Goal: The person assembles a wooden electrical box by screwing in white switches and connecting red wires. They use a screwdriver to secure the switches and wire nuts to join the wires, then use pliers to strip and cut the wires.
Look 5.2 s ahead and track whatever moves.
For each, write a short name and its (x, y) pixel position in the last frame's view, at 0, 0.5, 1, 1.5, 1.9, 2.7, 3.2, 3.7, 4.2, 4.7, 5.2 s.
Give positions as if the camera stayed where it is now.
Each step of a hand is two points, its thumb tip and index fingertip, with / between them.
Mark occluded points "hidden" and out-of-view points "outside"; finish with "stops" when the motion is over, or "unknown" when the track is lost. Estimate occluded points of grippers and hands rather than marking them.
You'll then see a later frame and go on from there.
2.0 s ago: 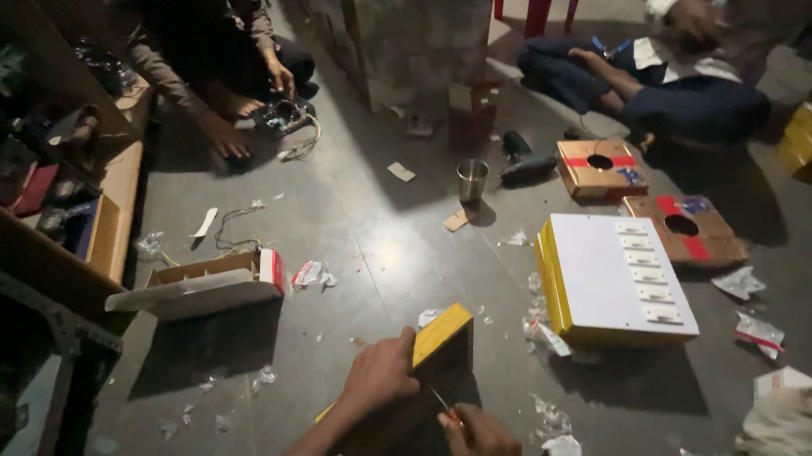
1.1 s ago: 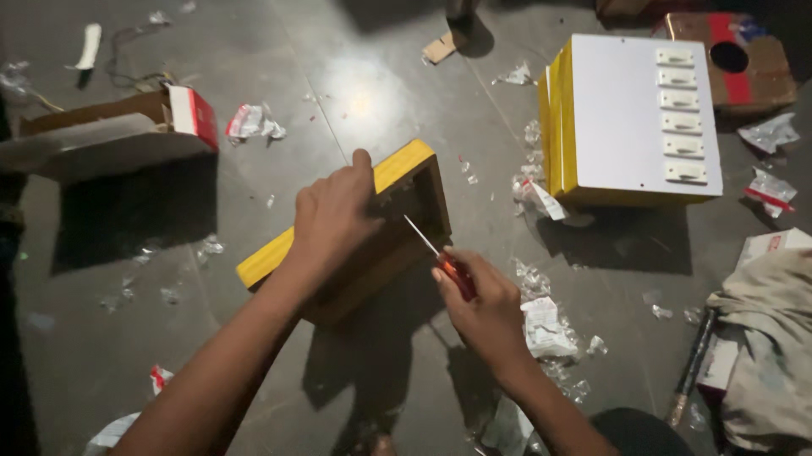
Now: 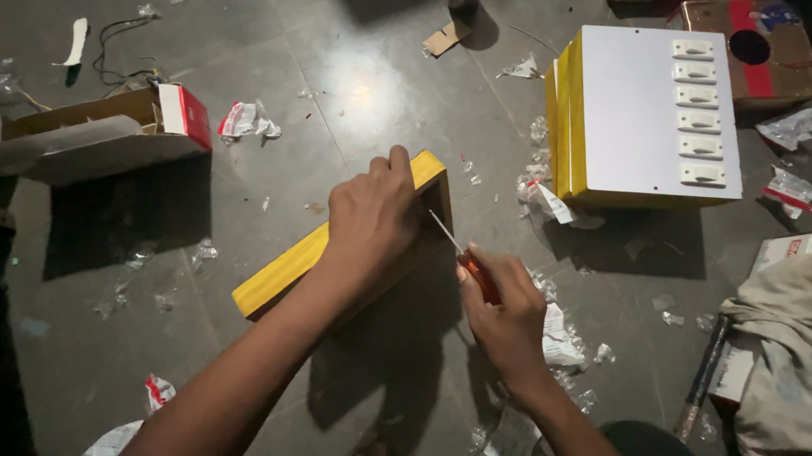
open wooden switch box with yellow sides: (349, 247) (350, 247) (349, 245) (350, 243) (349, 246) (349, 264) (345, 255) (346, 250) (351, 238) (351, 243) (358, 260)
red-handled screwdriver: (464, 257) (467, 254) (470, 260) (470, 260) (468, 259) (463, 272) (477, 275) (474, 275) (469, 265) (465, 279) (476, 286)
left hand: (404, 203)/(393, 173) (393, 198)/(393, 176) (397, 198)/(396, 178) (407, 204)/(399, 177) (403, 205)/(404, 183) (400, 219)/(410, 202) (402, 220)/(414, 190) (407, 206)/(407, 187) (407, 201)/(409, 182) (403, 205)/(410, 189) (417, 220)/(417, 204)
right hand: (462, 271)/(472, 245) (464, 270)/(470, 241) (467, 274)/(475, 244) (463, 276)/(474, 243) (474, 266)/(475, 254) (465, 281)/(464, 281) (472, 287)/(482, 270) (473, 290)/(485, 267) (469, 281)/(480, 263) (480, 272)/(453, 285) (473, 301)/(479, 295)

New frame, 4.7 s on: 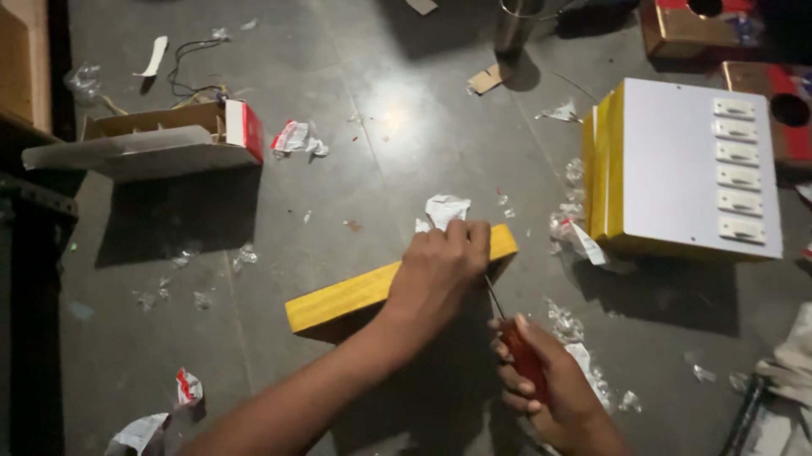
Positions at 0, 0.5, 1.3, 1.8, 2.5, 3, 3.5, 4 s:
open wooden switch box with yellow sides: (401, 286) (407, 304) (391, 288) (392, 286) (390, 283) (392, 285) (390, 285) (390, 303)
red-handled screwdriver: (509, 329) (515, 333) (508, 316) (501, 312) (505, 320) (503, 319) (501, 321) (517, 336)
left hand: (453, 253)/(462, 239) (467, 269)/(469, 254) (459, 275)/(460, 225) (460, 268)/(452, 231) (450, 256)/(447, 228) (454, 261)/(448, 231) (451, 261)/(448, 229) (458, 269)/(456, 251)
right hand: (525, 324)/(496, 334) (511, 349)/(517, 343) (503, 329)/(514, 320) (499, 326)/(510, 302) (500, 335)/(514, 316) (498, 330)/(513, 313) (494, 338)/(510, 321) (509, 343)/(522, 335)

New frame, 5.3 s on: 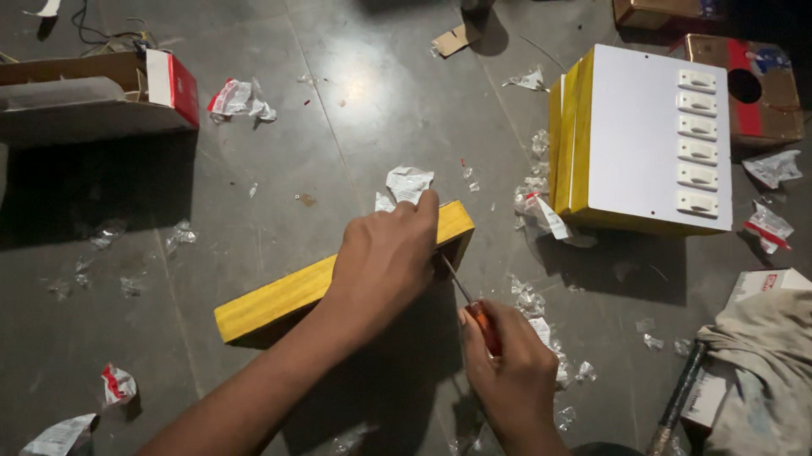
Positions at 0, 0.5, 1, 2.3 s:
open wooden switch box with yellow sides: (346, 279) (348, 287) (336, 294) (348, 273)
red-handled screwdriver: (475, 308) (473, 309) (463, 314) (433, 308)
left hand: (418, 245)/(418, 220) (417, 258)/(417, 230) (391, 248)/(404, 196) (384, 239)/(385, 204)
right hand: (466, 317)/(480, 301) (460, 314)/(476, 305) (461, 327)/(473, 311) (428, 317)/(434, 300)

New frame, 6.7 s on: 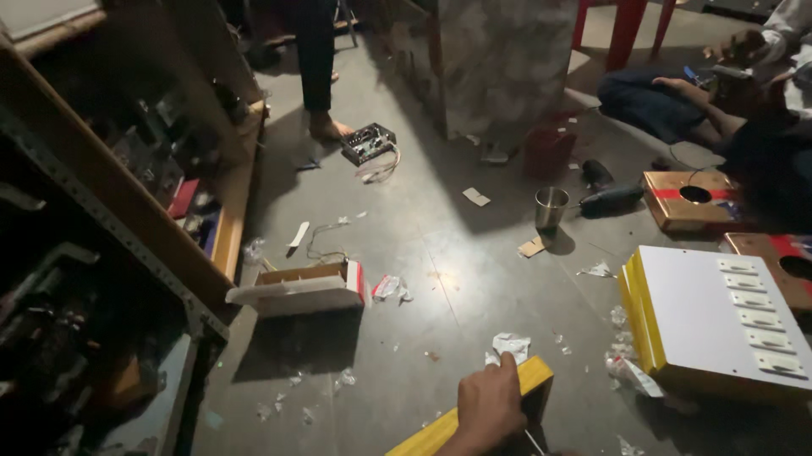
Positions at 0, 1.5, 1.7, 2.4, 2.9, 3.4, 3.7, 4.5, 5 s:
open wooden switch box with yellow sides: (480, 424) (454, 404) (451, 403) (407, 450) (415, 430) (415, 430) (415, 430) (432, 439) (441, 443)
red-handled screwdriver: hidden (507, 422) (512, 424) (565, 433) (551, 433) (561, 426) (566, 422) (555, 433) (563, 442)
left hand: (516, 414)/(505, 376) (460, 381)/(451, 356) (452, 388)/(445, 355) outside outside outside outside outside outside

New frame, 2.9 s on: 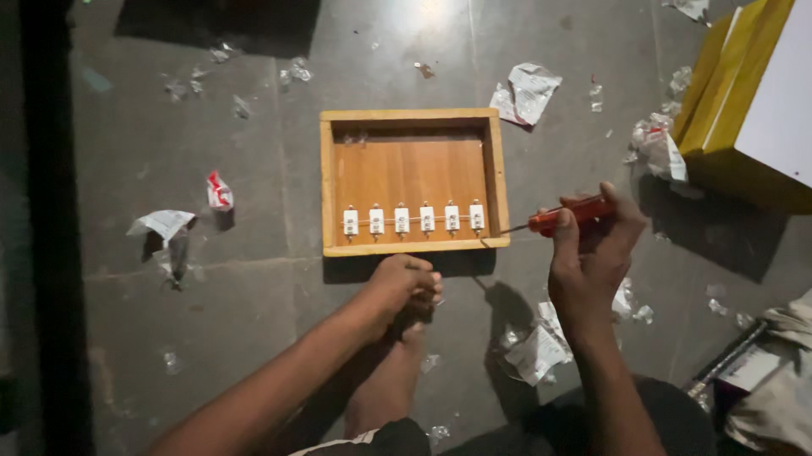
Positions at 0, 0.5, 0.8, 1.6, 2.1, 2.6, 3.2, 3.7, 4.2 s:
red-handled screwdriver: (548, 220) (558, 215) (564, 212) (540, 216) (543, 226) (533, 226) (521, 215) (522, 214) (513, 219)
left hand: (435, 276)/(432, 281) (285, 219)/(280, 204) (329, 231)/(329, 209) (346, 279)/(326, 237) (346, 263)/(334, 232) (427, 289)/(430, 214) (469, 274)/(489, 215) (470, 267)/(490, 210) (465, 265)/(488, 214)
right hand: (566, 218)/(605, 190) (563, 250)/(537, 228) (538, 257)/(520, 235) (535, 256)/(526, 213) (541, 250)/(536, 213) (532, 228)/(577, 206) (523, 221)/(563, 201) (522, 220)/(561, 202) (503, 225)/(544, 207)

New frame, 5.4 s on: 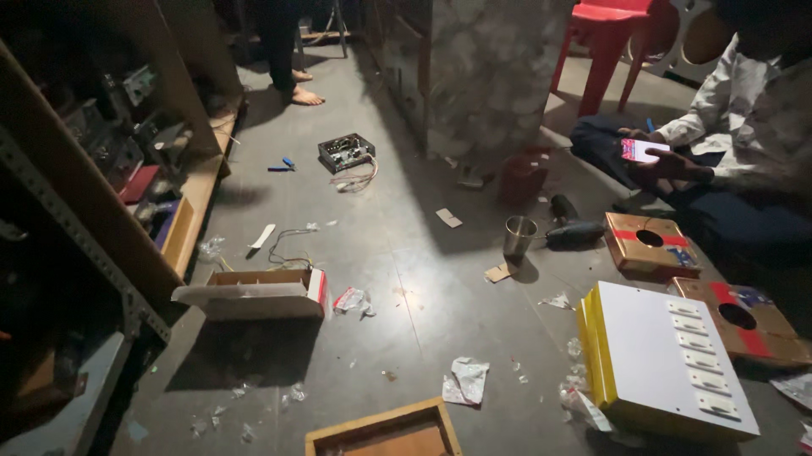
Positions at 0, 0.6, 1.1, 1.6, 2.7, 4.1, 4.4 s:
open wooden switch box with yellow sides: (384, 441) (354, 438) (372, 438) (379, 434) stops
red-handled screwdriver: hidden (423, 435) (428, 442) (442, 441) (439, 442) outside outside
left hand: outside/(450, 442) (428, 447)/(427, 414) outside/(409, 455) outside/(421, 436) outside outside outside
right hand: (453, 445)/(446, 421) (429, 453)/(426, 427) (443, 435)/(441, 413) (460, 440)/(455, 423) (449, 447)/(459, 416) outside/(432, 445) outside/(425, 452)

